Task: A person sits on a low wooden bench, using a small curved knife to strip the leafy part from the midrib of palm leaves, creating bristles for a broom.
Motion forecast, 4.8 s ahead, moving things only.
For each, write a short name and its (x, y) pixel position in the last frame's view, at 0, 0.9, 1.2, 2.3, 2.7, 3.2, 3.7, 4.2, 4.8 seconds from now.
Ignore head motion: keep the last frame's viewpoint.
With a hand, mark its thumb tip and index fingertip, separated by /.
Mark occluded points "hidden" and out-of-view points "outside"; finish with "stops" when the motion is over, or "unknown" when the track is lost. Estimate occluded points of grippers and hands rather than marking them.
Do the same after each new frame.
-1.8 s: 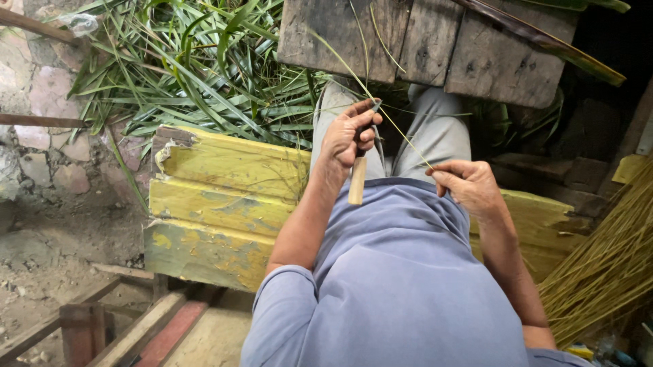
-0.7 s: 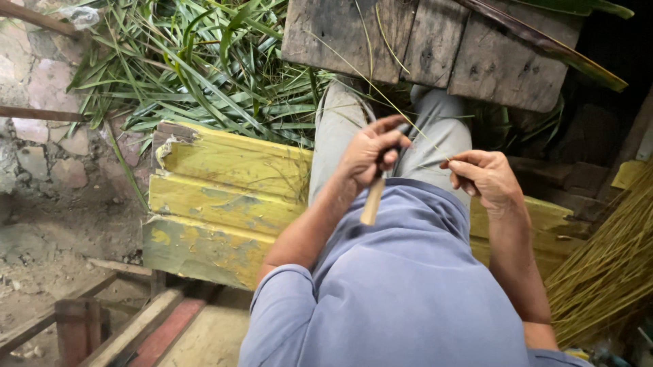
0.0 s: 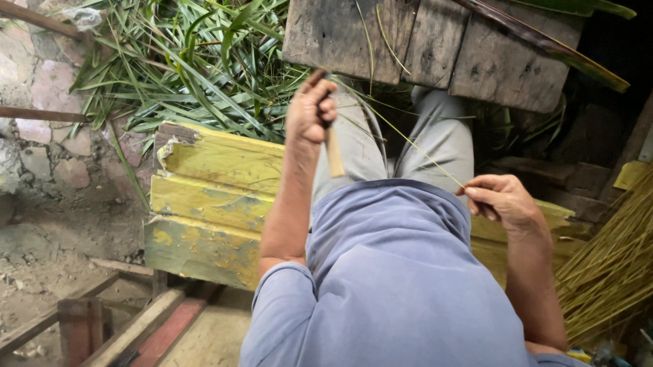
small knife with wooden handle: (329, 127) (377, 159) (337, 133) (276, 125) (344, 149) (374, 150) (371, 151) (371, 155) (364, 157)
thin stripped palm midrib: (403, 138) (368, 84) (398, 120) (521, 127) (575, 130) (437, 145) (470, 166) (392, 114) (395, 126)
left hand: (332, 84)/(322, 72) (392, 118)/(388, 102) (347, 88)/(337, 77) (259, 92)/(260, 91) (355, 109)/(349, 101) (388, 107)/(391, 98) (384, 107)/(388, 99) (388, 115)/(391, 110) (382, 120)/(384, 103)
right hand: (467, 192)/(463, 187) (439, 155)/(436, 153) (450, 169)/(448, 166) (651, 193)/(647, 193) outside (464, 164)/(463, 157) (457, 159)/(455, 154) (430, 165)/(423, 161) (435, 177)/(431, 170)

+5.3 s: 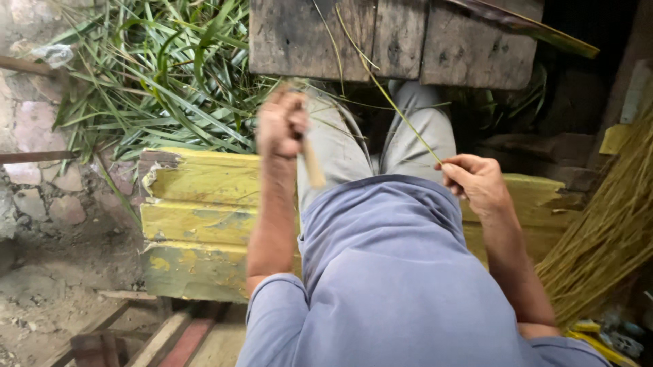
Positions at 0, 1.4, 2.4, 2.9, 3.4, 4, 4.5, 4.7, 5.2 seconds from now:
small knife with wooden handle: (305, 143) (312, 125) (335, 148) (374, 172) (285, 148) (237, 166) (256, 154) (290, 146) (316, 154)
thin stripped palm midrib: (400, 112) (383, 129) (397, 117) (385, 113) (449, 151) hidden hidden hidden hidden
brown palm leaf: (515, 20) (515, 20) (515, 20) (515, 20) (515, 20) (515, 20) (515, 20) (510, 12) outside
left hand: (304, 95)/(298, 81) (305, 88)/(296, 80) (341, 106)/(336, 96) (389, 130)/(392, 118) (275, 103)/(269, 91) (216, 125)/(207, 127) (238, 114)/(230, 118) (284, 109)/(283, 106) (314, 120)/(308, 116)
right hand: (444, 167)/(440, 161) (434, 175)/(434, 170) (441, 169)/(441, 164) (430, 166)/(429, 160) (518, 182)/(512, 176) (606, 91)/(610, 79) (638, 140)/(640, 147) (605, 156)/(608, 154) (501, 32)/(500, 22)

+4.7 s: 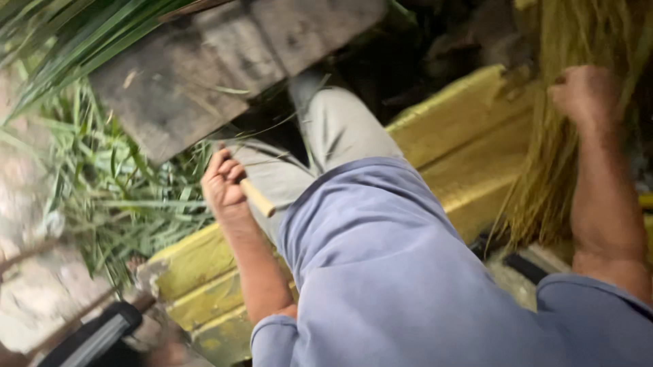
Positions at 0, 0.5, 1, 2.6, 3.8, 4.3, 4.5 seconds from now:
small knife with wooden handle: (243, 183) (273, 181) (274, 173) (275, 171) stops
brown palm leaf: (373, 4) outside outside outside stops
long green palm leaf: hidden hidden hidden outside outside (239, 73) (217, 119)
left hand: (222, 151)/(221, 148) (258, 149)/(251, 147) (256, 142)/(251, 138) (256, 138)/(254, 136) (254, 143)/(248, 140) (267, 132)/(261, 116) (264, 125)/(272, 126)
right hand: (555, 87)/(558, 82) (404, 1)/outside outside outside outside (303, 87)/(299, 91) (302, 125)/(300, 125)

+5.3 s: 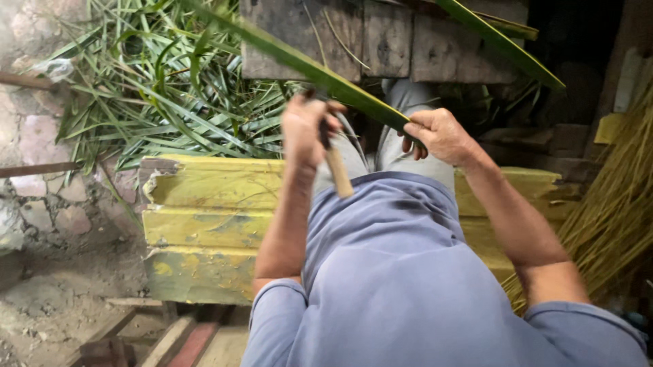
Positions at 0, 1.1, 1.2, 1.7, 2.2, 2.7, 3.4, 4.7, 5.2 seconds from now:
small knife with wooden handle: (329, 149) (367, 160) (368, 160) (347, 153) (321, 140) (295, 130) (331, 155) (288, 150) (250, 142)
long green palm leaf: (332, 82) (327, 80) (329, 79) (315, 87) (320, 93) (324, 105) (342, 121) (363, 133) (495, 8)
left hand: (326, 100)/(326, 100) (373, 116)/(370, 110) (376, 115)/(371, 110) (357, 111)/(348, 107) (320, 96)/(311, 94) (289, 94)/(285, 83) (324, 119)/(318, 115) (284, 112)/(276, 109) (229, 117)/(226, 120)
right hand: (402, 126)/(402, 143) (387, 125)/(377, 128) (389, 124)/(378, 123) (409, 145)/(393, 134) (442, 165)/(427, 152) (480, 176)/(467, 166) (358, 137)/(354, 118) (400, 145)/(390, 137) (583, 113)/(562, 100)

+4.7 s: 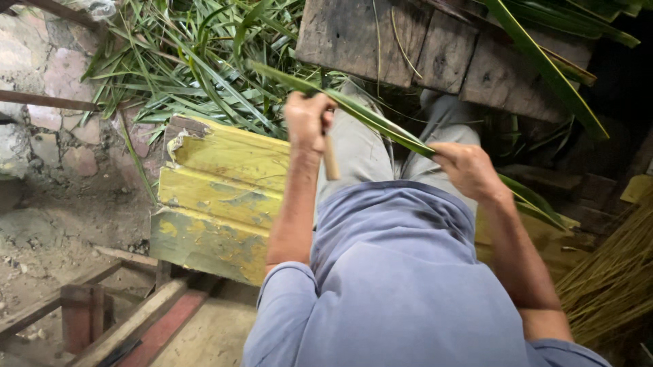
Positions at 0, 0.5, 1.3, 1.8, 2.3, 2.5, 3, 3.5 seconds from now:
small knife with wooden handle: (325, 138) (284, 122) (297, 125) (318, 139) (346, 140) (363, 152) (383, 163) (340, 134)
long green palm leaf: (403, 138) (555, 45) (440, 124) (468, 120) (402, 115) (415, 115) (409, 127) (412, 145)
left hand: (331, 99)/(323, 95) (270, 93)/(266, 95) (283, 95)/(278, 95) (312, 106)/(304, 103) (343, 107)/(335, 101) (369, 118)/(364, 108) (394, 131)/(390, 124) (345, 98)/(338, 97)
right hand: (435, 158)/(427, 148) (618, 166)/(599, 149) (481, 155)/(482, 148) (396, 135)/(396, 123) (415, 120)/(413, 117) (428, 122)/(424, 119) (420, 131)/(418, 125) (434, 158)/(433, 154)

